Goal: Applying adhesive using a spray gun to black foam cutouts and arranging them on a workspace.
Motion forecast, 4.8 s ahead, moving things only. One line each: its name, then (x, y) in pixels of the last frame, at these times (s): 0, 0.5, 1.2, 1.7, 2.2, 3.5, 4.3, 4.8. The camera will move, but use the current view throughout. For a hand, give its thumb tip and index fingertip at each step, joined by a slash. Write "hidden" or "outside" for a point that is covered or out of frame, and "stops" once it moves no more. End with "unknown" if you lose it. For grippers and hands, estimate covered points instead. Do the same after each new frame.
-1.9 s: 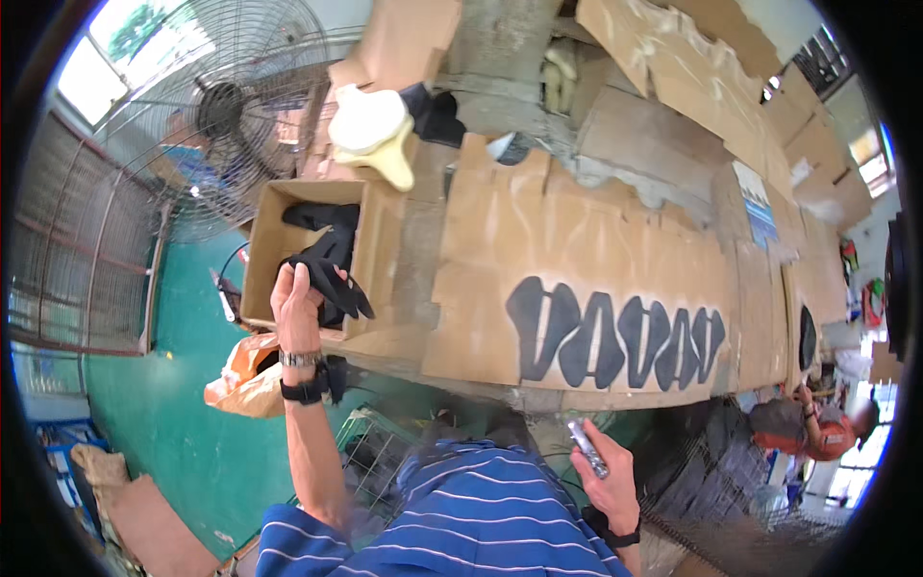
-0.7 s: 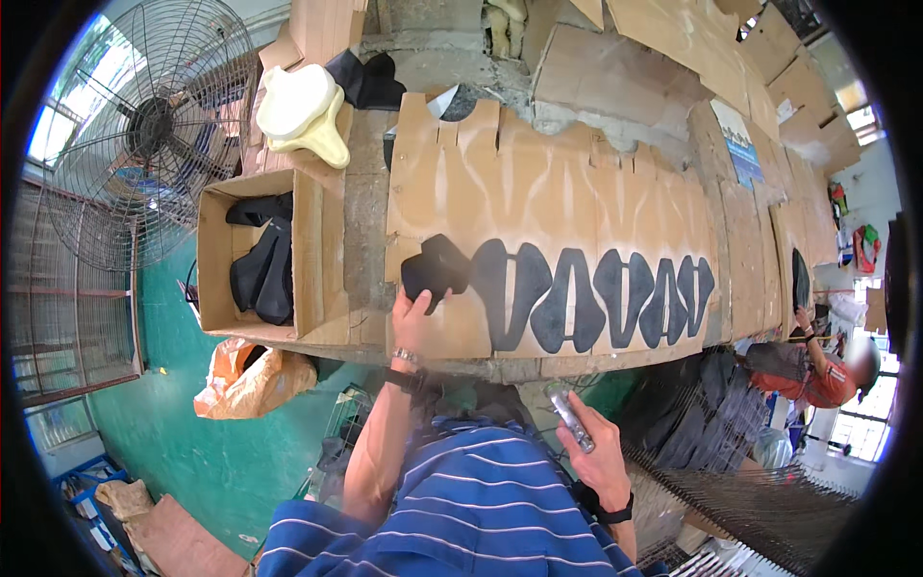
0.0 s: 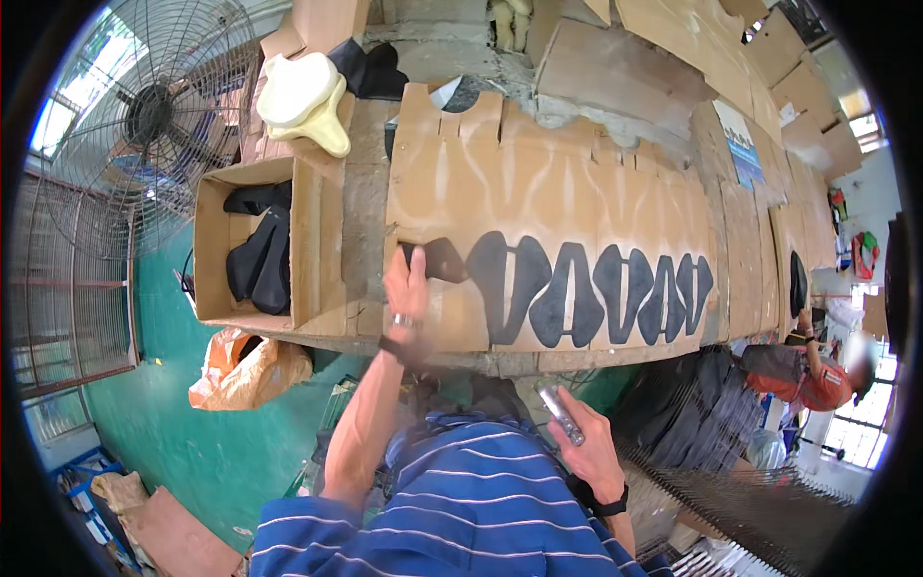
black foam saddle cutout: (436, 261) (426, 259) (426, 259) (428, 283) (431, 283) (438, 290) stops
left hand: (418, 253)/(412, 253) (409, 288)/(411, 288) (414, 289)/(426, 282) (409, 314)/(416, 315) (442, 316)/(436, 312) (417, 330)/(412, 336) (467, 346)/(466, 309) (468, 363)/(466, 319)

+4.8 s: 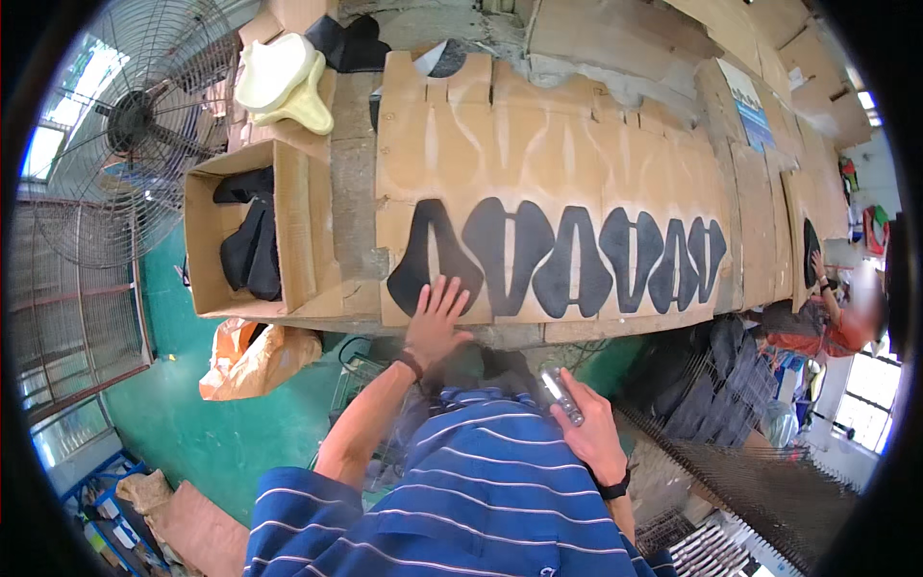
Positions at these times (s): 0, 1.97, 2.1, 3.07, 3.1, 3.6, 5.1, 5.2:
metal spray gun: (562, 395) (610, 481) (617, 475) (590, 490) (591, 487) (606, 486) (595, 467) (609, 461)
left hand: (470, 336)/(466, 291) (504, 341)/(484, 313) (504, 344)/(484, 316) (506, 350)/(486, 333) stops
right hand: (554, 409)/(563, 370) (608, 495)/(615, 462) (615, 487)/(623, 452) (596, 512)/(585, 468) (595, 510)/(586, 468) (607, 505)/(600, 468) (601, 494)/(596, 445) (601, 481)/(610, 438)

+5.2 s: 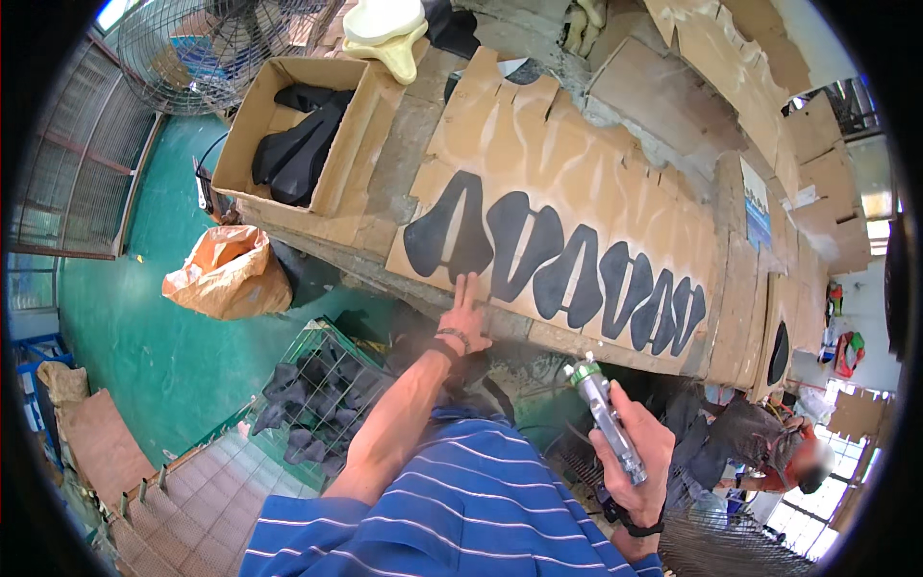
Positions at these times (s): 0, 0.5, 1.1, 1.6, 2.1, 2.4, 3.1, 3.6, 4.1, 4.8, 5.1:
metal spray gun: (604, 415) (600, 439) (582, 460) (614, 432) (586, 460) (604, 442) (598, 464) (599, 471) (608, 470) (605, 453) (607, 446)
left hand: (487, 343)/(475, 320) (473, 344)/(467, 320) (475, 346)/(472, 322) (482, 339)/(472, 318) (455, 362)/(447, 354) (396, 372)/(389, 373) (387, 372)/(383, 373) stops
right hand: (591, 440)/(611, 389) (592, 470)/(604, 418) (589, 487)/(587, 430) (600, 449)/(624, 401) (583, 481)/(594, 434) (591, 463)/(612, 415) (596, 480)/(614, 434) (599, 493)/(608, 446) (603, 489)/(622, 443) (596, 473)/(615, 427) (598, 471)/(618, 417)

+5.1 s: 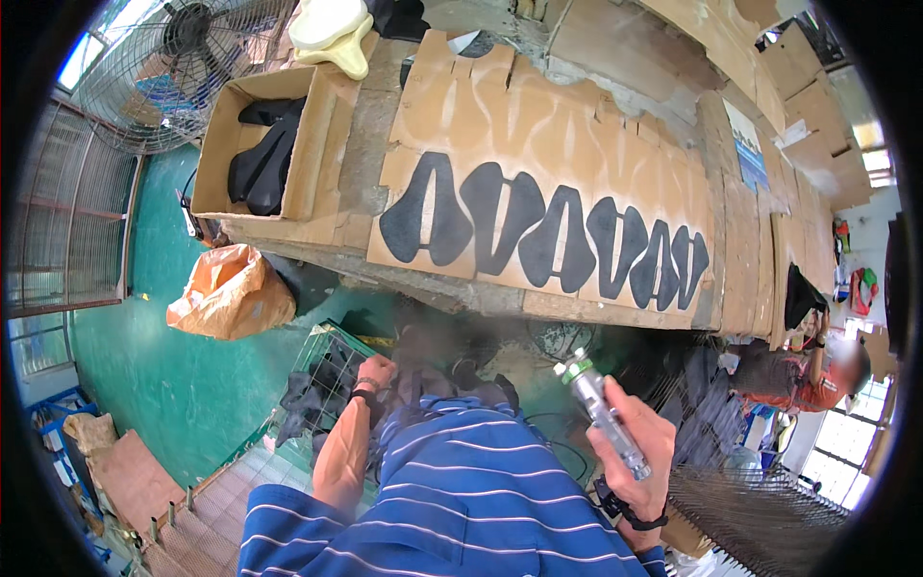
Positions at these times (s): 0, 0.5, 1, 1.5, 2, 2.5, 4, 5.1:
metal spray gun: (601, 413) (577, 429) (582, 448) (604, 439) (610, 430) (576, 411) (546, 333) (536, 327)
black foam saddle cutout: hidden hidden hidden hidden hidden hidden (236, 155) (449, 108)
left hand: (394, 366)/(390, 366) (395, 368)/(391, 369) (394, 368)/(391, 369) (394, 366)/(391, 366) (392, 362)/(390, 363) (363, 313)/(362, 311) (209, 164)/(216, 163) (417, 107)/(420, 109)
right hand: (597, 441)/(608, 380) (584, 467)/(576, 400) (593, 474)/(589, 414) (594, 465)/(603, 415) (603, 448)/(620, 403) (569, 434)/(585, 378) (537, 350)/(546, 311) (534, 334)/(535, 320)

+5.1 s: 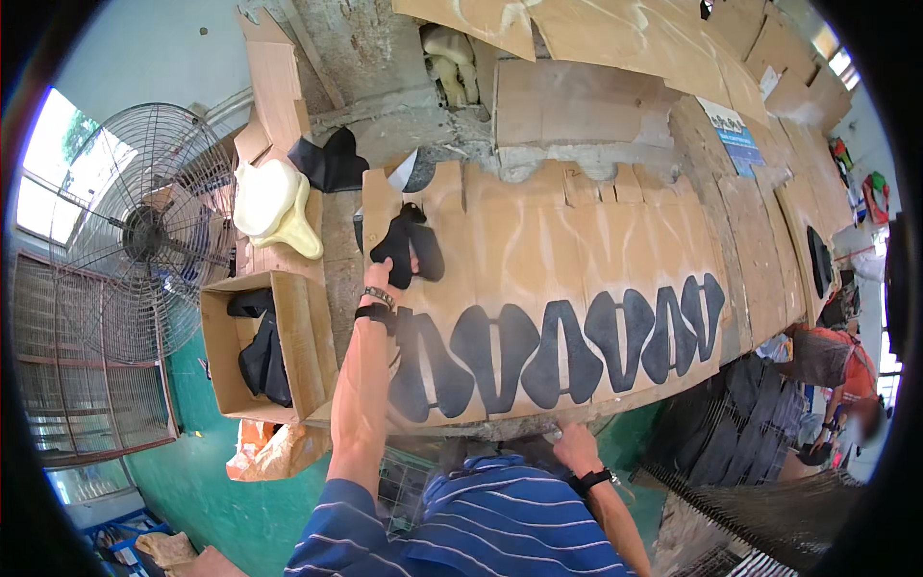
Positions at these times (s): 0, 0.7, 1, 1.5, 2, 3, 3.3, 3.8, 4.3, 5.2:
metal spray gun: (557, 431) (551, 434) (551, 435) (550, 437) (552, 436) (552, 436) (551, 435) (557, 429) (568, 446) (557, 501)
black foam saddle cutout: (408, 247) (402, 269) (408, 267) (408, 268) (400, 258) stops
left hand: (376, 257)/(382, 254) (375, 283)/(383, 281) (369, 257)/(360, 244) (406, 221)/(398, 213) (391, 211)/(385, 206) (421, 293)/(423, 293) (380, 304)/(385, 297) (307, 408)/(302, 389) (283, 398)/(277, 380) (431, 332)/(426, 293)
right hand: (556, 440)/(554, 424) (556, 440)/(557, 432) (557, 441)/(559, 433) (555, 446)/(558, 434) (555, 447)/(556, 433) (559, 444)/(558, 432) (558, 443)/(556, 429) (559, 439)/(559, 424) (568, 460)/(572, 436) (573, 518)/(558, 475)

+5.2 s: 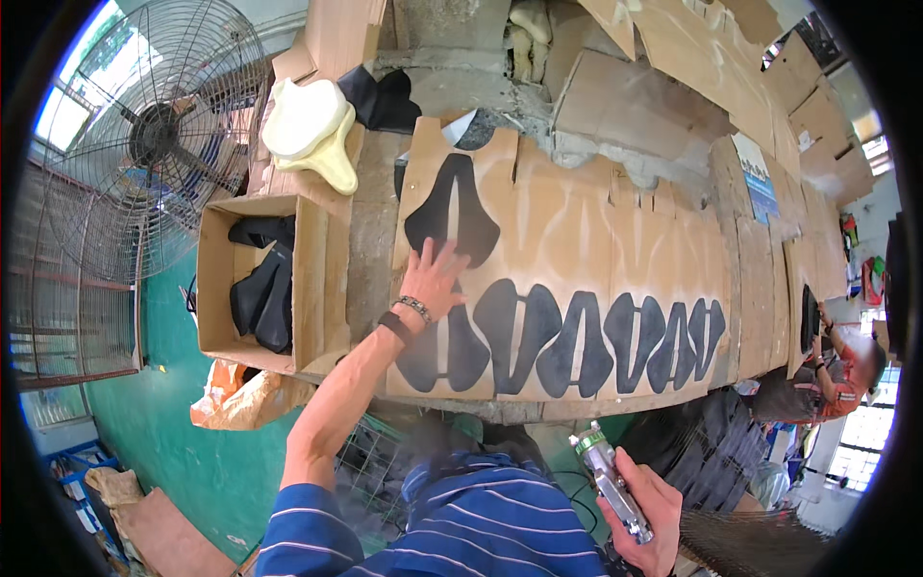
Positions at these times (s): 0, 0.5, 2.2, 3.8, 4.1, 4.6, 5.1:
metal spray gun: (610, 480) (623, 463) (656, 451) (633, 434) (638, 407) (647, 403) (635, 409)
left hand: (460, 297)/(464, 257) (469, 299)/(464, 266) (471, 299)/(464, 266) (307, 287)/(276, 271) (308, 285)/(282, 273) (308, 284)/(284, 273) (360, 300)/(345, 267)
right hand: (619, 500)/(619, 452) (634, 482)/(636, 428) (650, 477)/(665, 414) (624, 461)/(637, 398) (629, 433)/(646, 367) (643, 435)/(644, 368) (624, 435)/(632, 376)

